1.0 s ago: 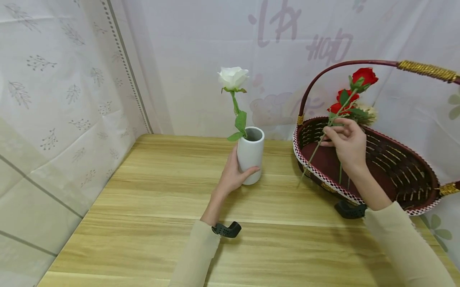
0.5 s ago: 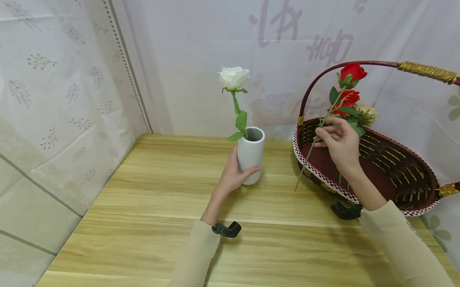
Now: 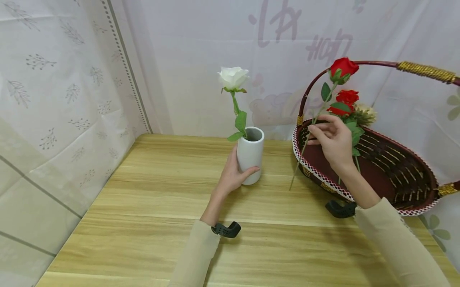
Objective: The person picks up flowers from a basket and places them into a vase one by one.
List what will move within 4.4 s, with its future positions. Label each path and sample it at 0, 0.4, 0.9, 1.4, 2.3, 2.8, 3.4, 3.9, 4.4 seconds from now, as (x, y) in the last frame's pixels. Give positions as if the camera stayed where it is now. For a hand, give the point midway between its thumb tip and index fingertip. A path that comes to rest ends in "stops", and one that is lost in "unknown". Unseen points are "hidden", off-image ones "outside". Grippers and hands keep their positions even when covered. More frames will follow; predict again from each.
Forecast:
red rosebud with dark leaves: (323, 107) (318, 99) (313, 87) (313, 73) (313, 56) (310, 51) (294, 59) (280, 69) (271, 77)
right hand: (309, 122) (303, 116) (297, 105) (296, 91) (295, 68) (291, 65) (278, 74) (267, 84) (259, 92)

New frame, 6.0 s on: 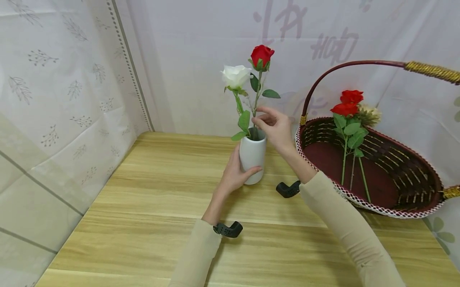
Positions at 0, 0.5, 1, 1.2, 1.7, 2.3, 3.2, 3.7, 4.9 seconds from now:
red rosebud with dark leaves: (257, 96) (256, 99) (252, 102) stops
right hand: (250, 113) (250, 118) (248, 125) (248, 126) (249, 126) (250, 125) (260, 129) (269, 134) (290, 130)

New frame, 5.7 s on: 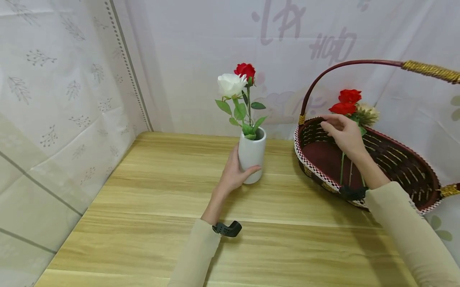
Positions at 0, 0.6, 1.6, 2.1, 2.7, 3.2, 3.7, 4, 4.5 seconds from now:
open red rose with light green leaves: (344, 114) (344, 114) (344, 114) (348, 132) (347, 131) (348, 130) (351, 129) (351, 128) (354, 127)
right hand: (319, 120) (338, 120) (344, 132) (343, 135) (341, 139) (341, 141) (343, 141) (343, 139) (345, 137)

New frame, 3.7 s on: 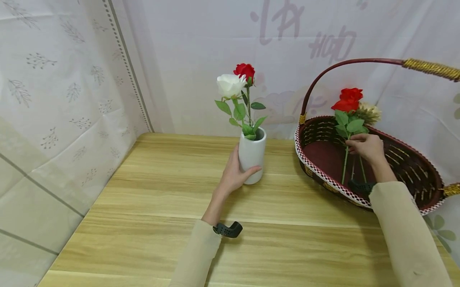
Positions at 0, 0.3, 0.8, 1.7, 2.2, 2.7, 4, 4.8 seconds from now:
open red rose with light green leaves: (349, 129) (350, 128) (352, 127) (352, 124) (354, 119) (363, 114) (362, 107) (342, 117)
right hand: (344, 140) (344, 139) (346, 136) (347, 134) (351, 128) (360, 120) (358, 111) (340, 123)

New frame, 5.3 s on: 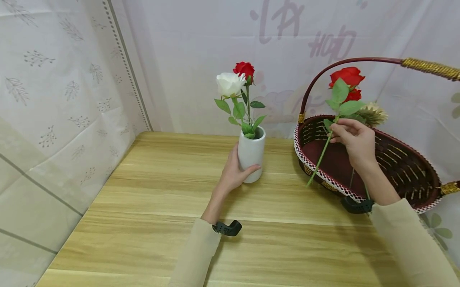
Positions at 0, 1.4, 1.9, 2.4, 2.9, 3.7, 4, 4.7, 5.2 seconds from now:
open red rose with light green leaves: (338, 112) (311, 94) (314, 83) (316, 71) (318, 63) (308, 67) (296, 75) (279, 83) (272, 92)
right hand: (330, 124) (304, 106) (306, 94) (305, 80) (305, 73) (294, 76) (284, 82) (270, 93) (265, 101)

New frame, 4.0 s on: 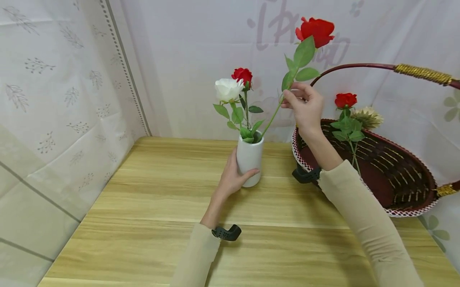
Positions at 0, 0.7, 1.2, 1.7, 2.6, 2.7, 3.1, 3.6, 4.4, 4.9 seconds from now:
open red rose with light green leaves: (293, 80) (277, 88) (270, 97) (264, 105) (259, 107) (259, 107) (258, 108) (258, 108) (263, 107) (265, 108)
right hand: (281, 87) (268, 98) (263, 105) (260, 114) (256, 117) (255, 118) (254, 120) stops

